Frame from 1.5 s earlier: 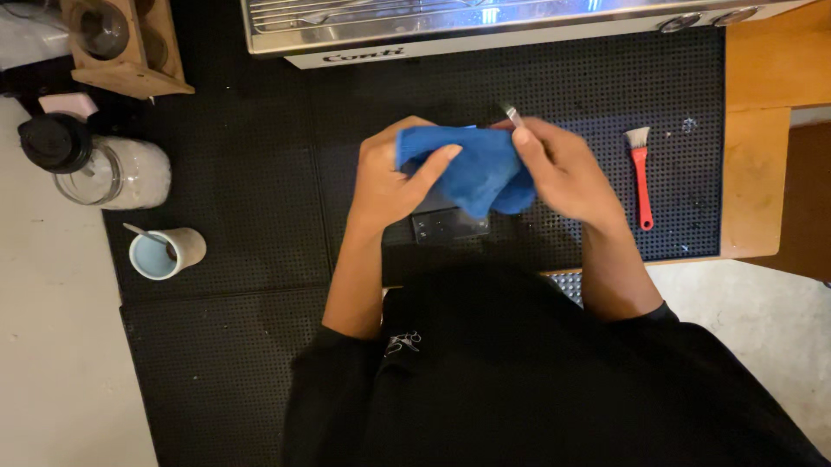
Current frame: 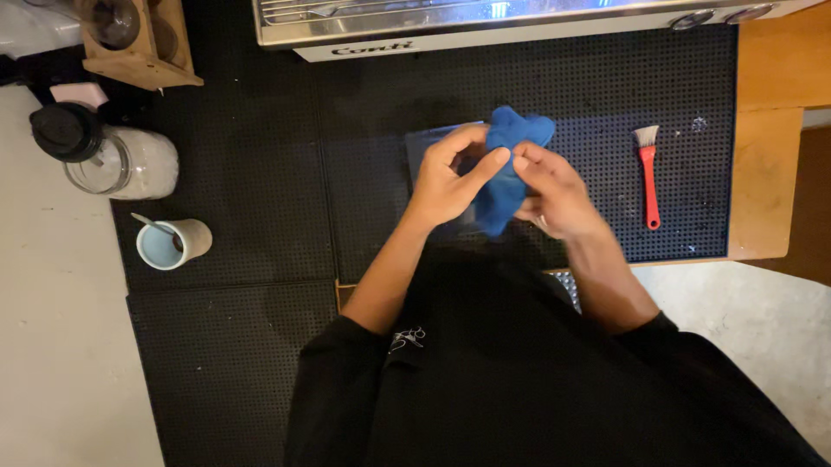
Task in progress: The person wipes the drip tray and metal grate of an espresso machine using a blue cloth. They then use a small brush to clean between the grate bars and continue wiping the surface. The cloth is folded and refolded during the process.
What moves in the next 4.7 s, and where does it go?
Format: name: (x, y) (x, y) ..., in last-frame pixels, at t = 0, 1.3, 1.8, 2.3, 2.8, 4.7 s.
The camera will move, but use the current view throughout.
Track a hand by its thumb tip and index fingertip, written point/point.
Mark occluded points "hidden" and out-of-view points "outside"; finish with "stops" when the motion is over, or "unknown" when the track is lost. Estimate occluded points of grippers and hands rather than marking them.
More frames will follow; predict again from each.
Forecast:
blue cloth: (506, 166) (465, 175) (469, 163) (493, 109) (473, 117) hidden
left hand: (507, 155)/(505, 139) (489, 145)/(494, 130) (481, 151)/(499, 119) (481, 128)/(474, 99) (469, 119)/(468, 108) (424, 132)/(415, 94)
right hand: (520, 160)/(507, 169) (491, 154)/(479, 132) (492, 157)/(488, 130) (486, 132)/(481, 116) (475, 130)/(475, 130) unknown

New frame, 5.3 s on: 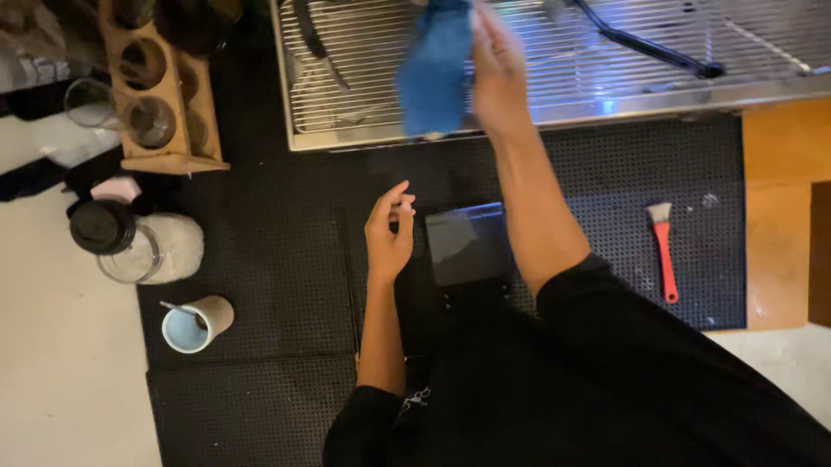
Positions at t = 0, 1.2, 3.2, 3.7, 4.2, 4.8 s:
blue cloth: (436, 73) (463, 39) (494, 68) (488, 67) (482, 67) (466, 62)
left hand: (409, 204)/(406, 184) (401, 208)/(404, 198) stops
right hand: (469, 21)/(447, 0) (495, 11)/outside (489, 14)/(485, 15) unknown

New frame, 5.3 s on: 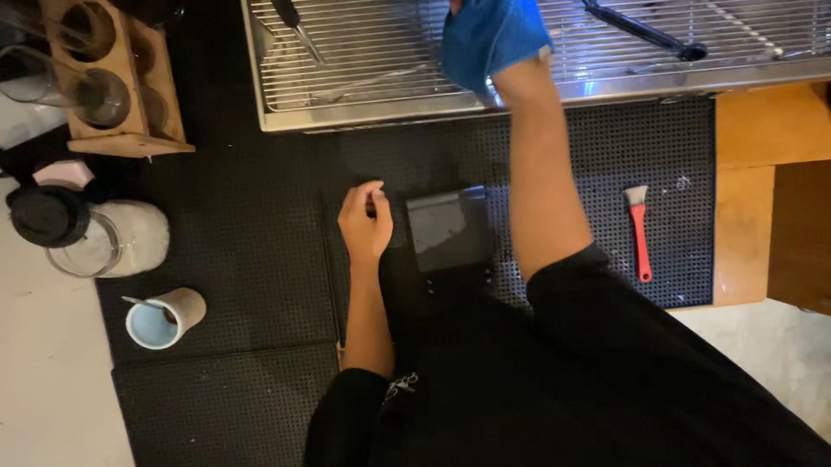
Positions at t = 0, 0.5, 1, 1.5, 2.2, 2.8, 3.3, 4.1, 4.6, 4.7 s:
blue cloth: (493, 39) (493, 67) (521, 203) (521, 210) (490, 205) (468, 221) (446, 232) (476, 162) (481, 228) (471, 208)
small metal utensil: hidden hidden hidden hidden hidden (521, 205) (481, 203) hidden hidden hidden
left hand: (378, 190)/(380, 183) (390, 192)/(394, 184) (466, 222)/(462, 197) (519, 249)/(474, 207) (476, 208)/(469, 164) (467, 204)/(457, 197) (488, 195)/(475, 189) (478, 185)/(465, 155) (483, 218)/(486, 196) (474, 211)/(474, 191)
right hand: outside/(491, 2) (498, 12)/(482, 17) (460, 187)/(487, 149) (512, 196)/(532, 170) (518, 203)/(529, 190) (505, 225)/(508, 203) (500, 208)/(502, 180) (505, 176)/(511, 164) (502, 200)/(497, 214) (492, 199)/(489, 203)

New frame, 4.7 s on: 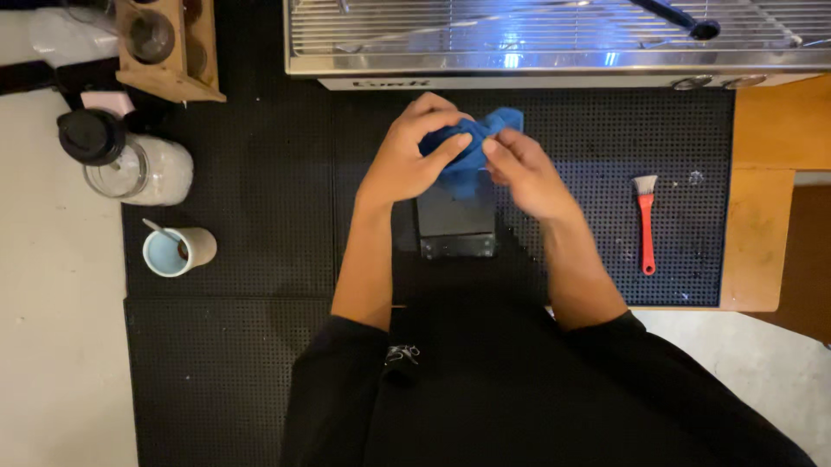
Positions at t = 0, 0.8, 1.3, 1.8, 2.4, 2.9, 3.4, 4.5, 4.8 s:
blue cloth: (467, 143) outside outside outside outside outside outside outside outside
left hand: (468, 139)/(470, 121) (430, 94)/(417, 58) (391, 126)/(390, 109) (388, 134)/(385, 116) (390, 133)/(389, 121) stops
right hand: (490, 138)/(488, 146) outside outside outside outside outside outside outside outside

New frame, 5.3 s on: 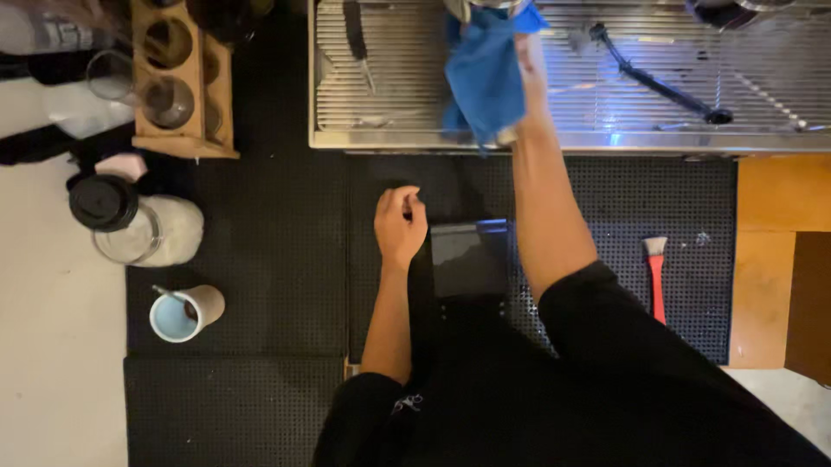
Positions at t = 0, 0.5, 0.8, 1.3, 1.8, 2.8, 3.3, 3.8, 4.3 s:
blue cloth: (488, 73) (561, 49) (544, 52) (480, 38) (527, 40) (503, 63) (492, 66) (483, 65) (582, 74)
left hand: (414, 193)/(414, 187) (413, 192)/(413, 187) (413, 193)/(415, 188) (415, 190)/(415, 185) (417, 192)/(419, 187) (419, 189)/(420, 182) (419, 191)/(420, 185) (417, 194)/(419, 187) (426, 189)/(432, 181)
right hand: (509, 24)/(498, 11) (522, 11)/(516, 19) (514, 20)/(502, 33) (519, 20)/(516, 26) (533, 15)/(521, 22) (490, 33)/(491, 26) (482, 60)/(486, 47) (540, 21)/(525, 24) (582, 97)/(589, 67)

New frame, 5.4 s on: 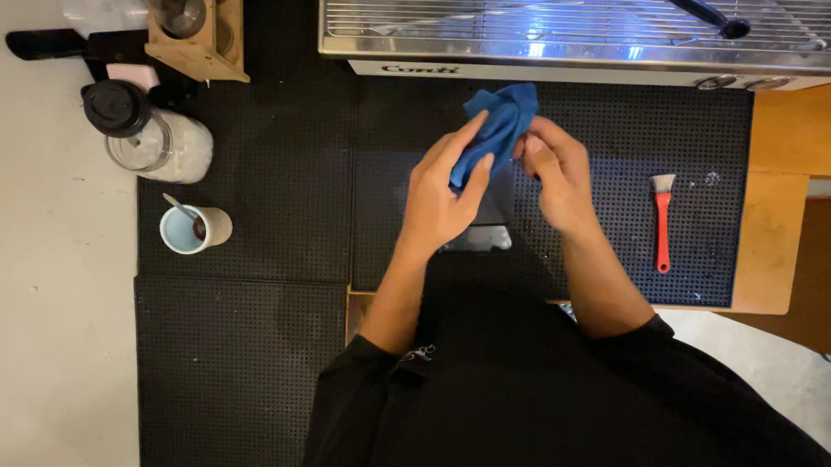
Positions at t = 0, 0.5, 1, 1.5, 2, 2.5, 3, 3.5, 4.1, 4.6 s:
blue cloth: (495, 130) (482, 173) (464, 141) (451, 112) (474, 104) (496, 161) (485, 146) (480, 149) (478, 146) (486, 139)
small metal utensil: hidden hidden (517, 152) (490, 159) (491, 161) (494, 161) (496, 161) (499, 161) hidden hidden
left hand: (487, 163)/(482, 121) (444, 124)/(495, 120) (466, 108)/(460, 98) (465, 97)/(450, 77) (504, 118)/(483, 95) (454, 227)/(486, 173) (498, 153)/(488, 110) (479, 133)/(478, 129) (472, 141)/(471, 116) (484, 144)/(484, 127)
right hand: (523, 141)/(510, 124) (505, 167)/(492, 167) (517, 168)/(519, 167) (505, 172)/(498, 161) (503, 169)/(517, 145) (552, 137)/(544, 120) (516, 156)/(517, 129) (502, 169)/(508, 165) (510, 156)/(516, 137) (492, 159)/(489, 157)

